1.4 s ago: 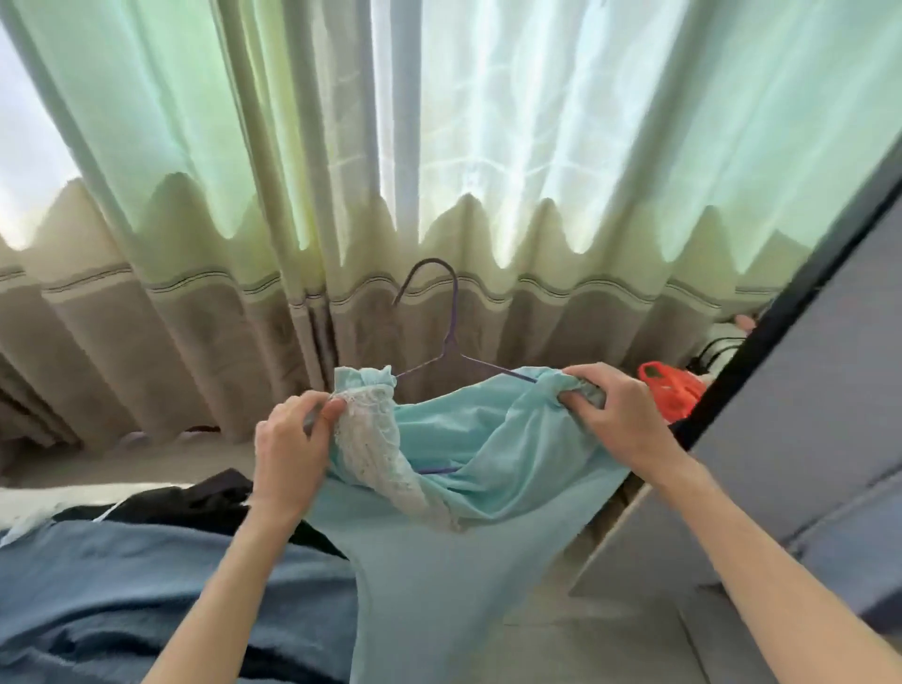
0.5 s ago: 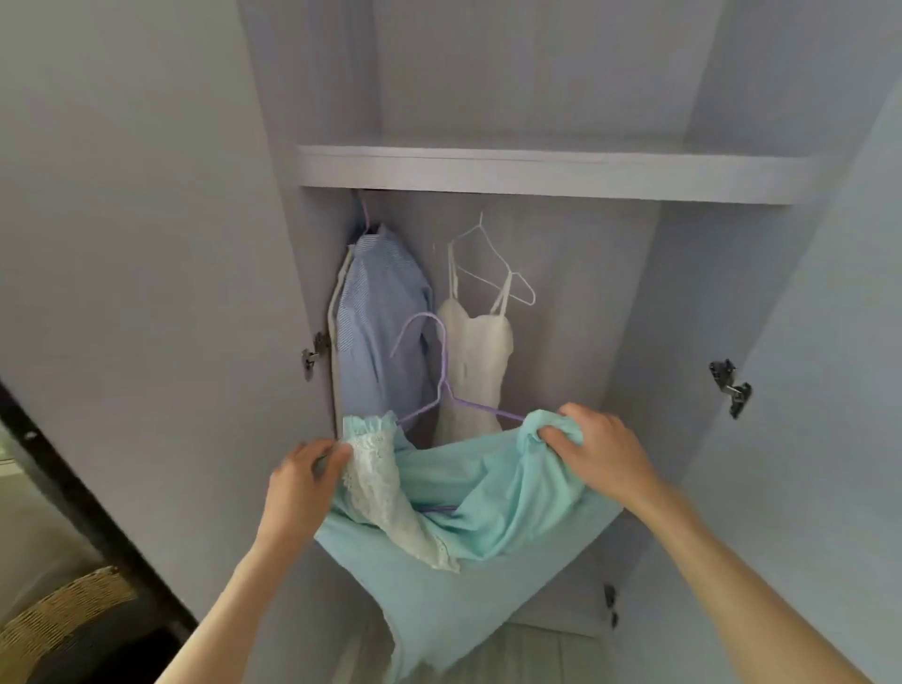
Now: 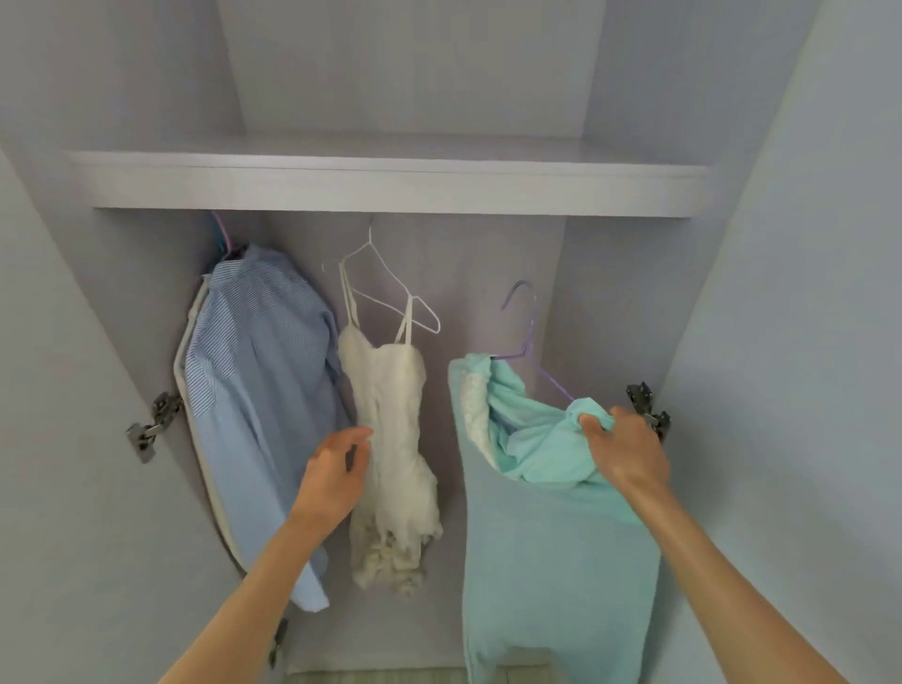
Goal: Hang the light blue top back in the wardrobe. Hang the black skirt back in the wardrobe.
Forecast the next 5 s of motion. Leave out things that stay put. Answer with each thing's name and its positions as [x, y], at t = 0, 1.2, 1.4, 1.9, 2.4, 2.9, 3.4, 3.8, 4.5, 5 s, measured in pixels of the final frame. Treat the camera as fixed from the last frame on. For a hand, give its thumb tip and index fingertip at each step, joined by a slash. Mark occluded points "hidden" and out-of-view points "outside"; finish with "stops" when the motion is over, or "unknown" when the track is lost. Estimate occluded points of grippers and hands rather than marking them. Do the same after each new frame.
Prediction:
light blue top on purple hanger: [550, 508] [437, 343] [431, 347] [414, 364] [399, 357] [378, 350] [375, 334] stops
white strappy dress on white hanger: [390, 444] [387, 403] [384, 403] [363, 414] [366, 413] [361, 405] [365, 414] stops
left hand: [360, 443]/[368, 430] [416, 296]/[406, 292] [404, 292]/[395, 299] [365, 301]/[367, 302] [373, 307]/[374, 303] [370, 312]/[373, 298] [305, 397]/[286, 377] outside unknown
right hand: [588, 412]/[600, 428] [457, 303]/[458, 308] [454, 306]/[453, 308] [443, 311]/[443, 316] [404, 287]/[412, 287] [379, 296]/[373, 308] [347, 378]/[345, 360] [178, 631]/[145, 589] unknown

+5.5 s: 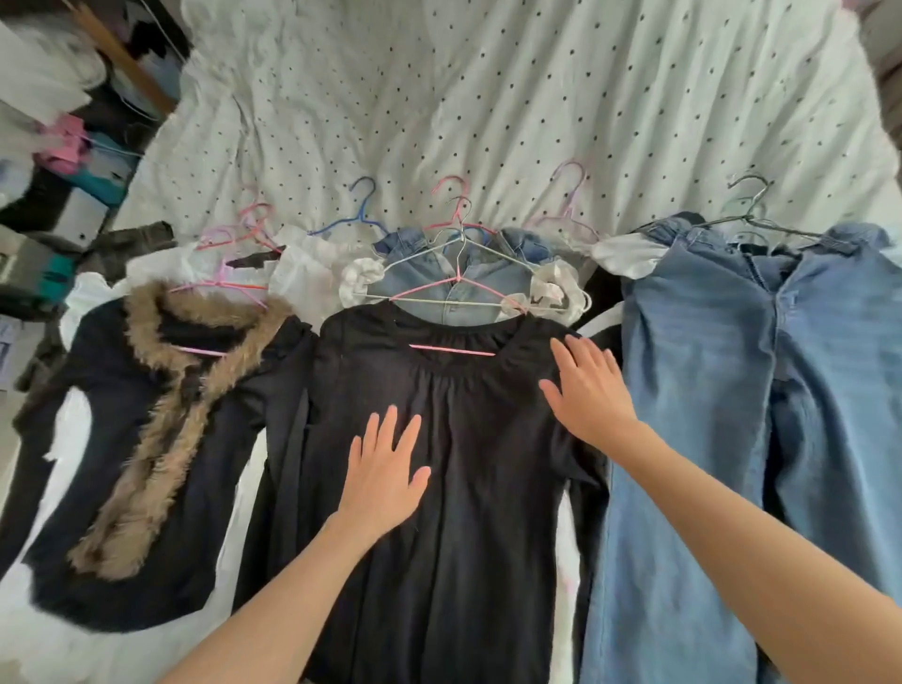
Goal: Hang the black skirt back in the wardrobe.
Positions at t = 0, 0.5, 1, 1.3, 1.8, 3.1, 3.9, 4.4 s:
black long-sleeved garment on pink hanger: [451, 501] [445, 491] [427, 538] [395, 633] outside hidden hidden hidden
left hand: [426, 457]/[413, 405] [423, 456]/[411, 417] [354, 367]/[332, 313] [331, 456]/[355, 443] outside unknown
right hand: [543, 376]/[559, 332] [523, 326]/[541, 329] [567, 380]/[583, 387] [656, 599]/[688, 623] unknown

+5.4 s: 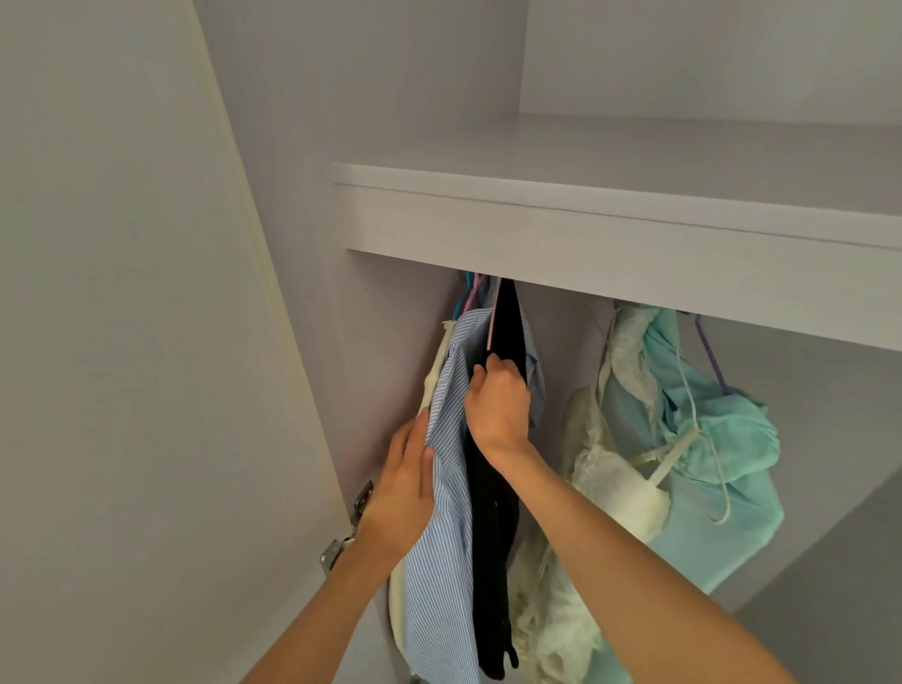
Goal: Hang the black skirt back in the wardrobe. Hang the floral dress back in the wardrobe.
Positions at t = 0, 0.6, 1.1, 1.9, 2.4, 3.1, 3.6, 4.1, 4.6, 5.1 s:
light blue top on purple hanger: [712, 487] [712, 487] [682, 518] [655, 536] stops
black long-sleeved garment on pink hanger: [493, 494] [513, 445] [503, 508] stops
white strappy dress on white hanger: [599, 508] [599, 508] [606, 579] [617, 598] stops
left hand: [428, 445]/[423, 404] [523, 433]/[520, 388] [726, 489]/[708, 427] [655, 633]/[620, 536] outside unknown
right hand: [484, 362]/[486, 367] [606, 378]/[598, 365] [740, 486]/[707, 487] [723, 619]/[726, 530] outside unknown

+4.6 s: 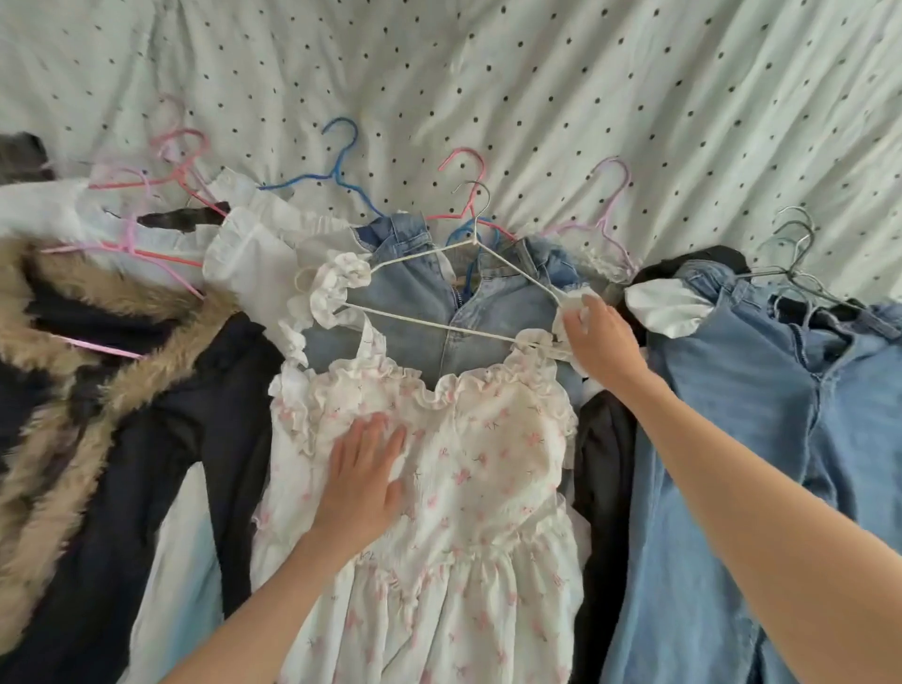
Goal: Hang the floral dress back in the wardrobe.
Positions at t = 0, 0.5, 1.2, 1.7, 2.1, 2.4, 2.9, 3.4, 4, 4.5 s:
floral dress on white hanger: [430, 508] [432, 507] outside outside hidden hidden hidden outside outside hidden
left hand: [398, 481]/[398, 435] [379, 430]/[386, 397] outside/[762, 468] unknown
right hand: [569, 314]/[582, 299] [610, 295]/[597, 306] outside unknown

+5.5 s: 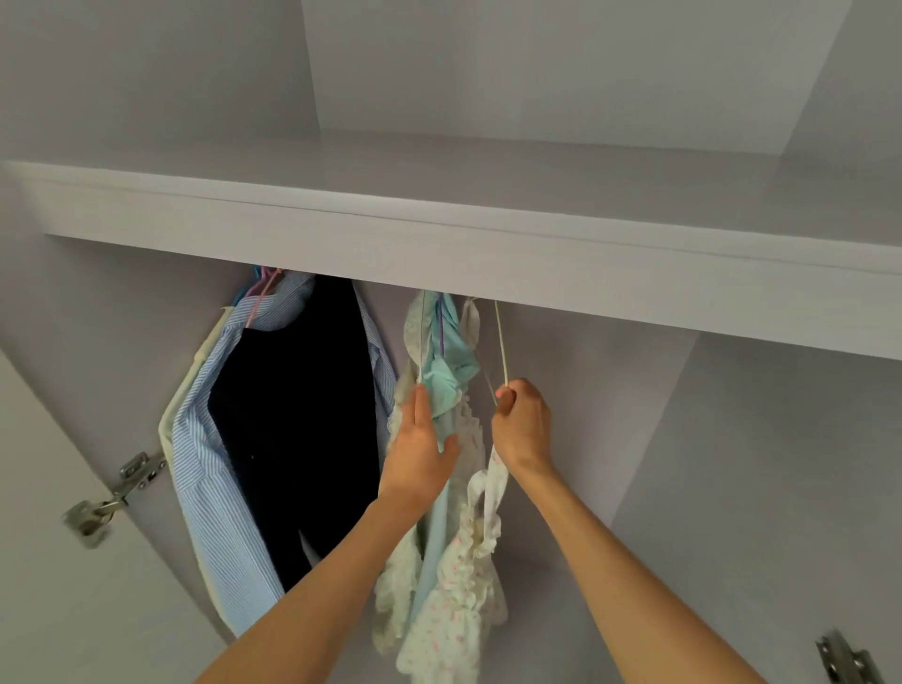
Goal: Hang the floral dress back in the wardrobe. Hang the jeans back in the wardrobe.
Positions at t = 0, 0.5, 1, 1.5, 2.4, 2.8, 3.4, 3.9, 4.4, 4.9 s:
light blue top on purple hanger: [444, 416] [415, 436] [430, 430] stops
floral dress on white hanger: [462, 564] [452, 546] [458, 540] stops
white strappy dress on white hanger: [399, 557] [386, 549] [392, 501] stops
left hand: [452, 429]/[419, 377] [397, 437]/[393, 391] [382, 441]/[380, 396] [153, 635]/[141, 569] unknown
right hand: [517, 392]/[502, 394] [427, 389]/[441, 371] [422, 401]/[444, 361] [238, 544]/[277, 525] unknown

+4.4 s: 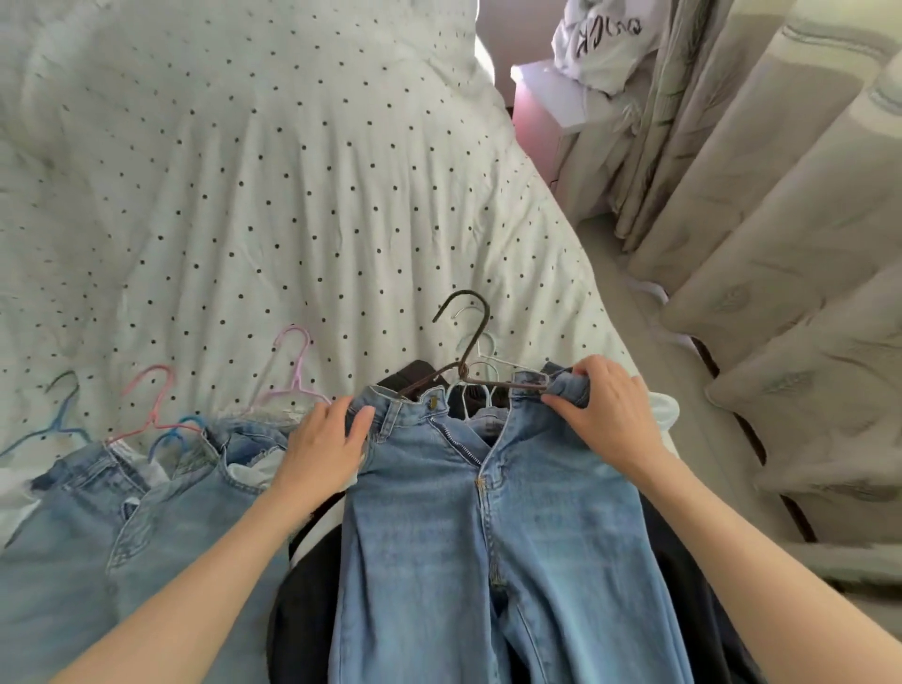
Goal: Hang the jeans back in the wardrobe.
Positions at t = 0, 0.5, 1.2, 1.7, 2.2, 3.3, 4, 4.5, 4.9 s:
blue jeans on brown hanger: [500, 550] [528, 604] outside hidden hidden hidden hidden hidden hidden
left hand: [367, 407]/[352, 397] [429, 477]/[404, 463] unknown
right hand: [546, 388]/[576, 373] [790, 556]/[859, 501] unknown

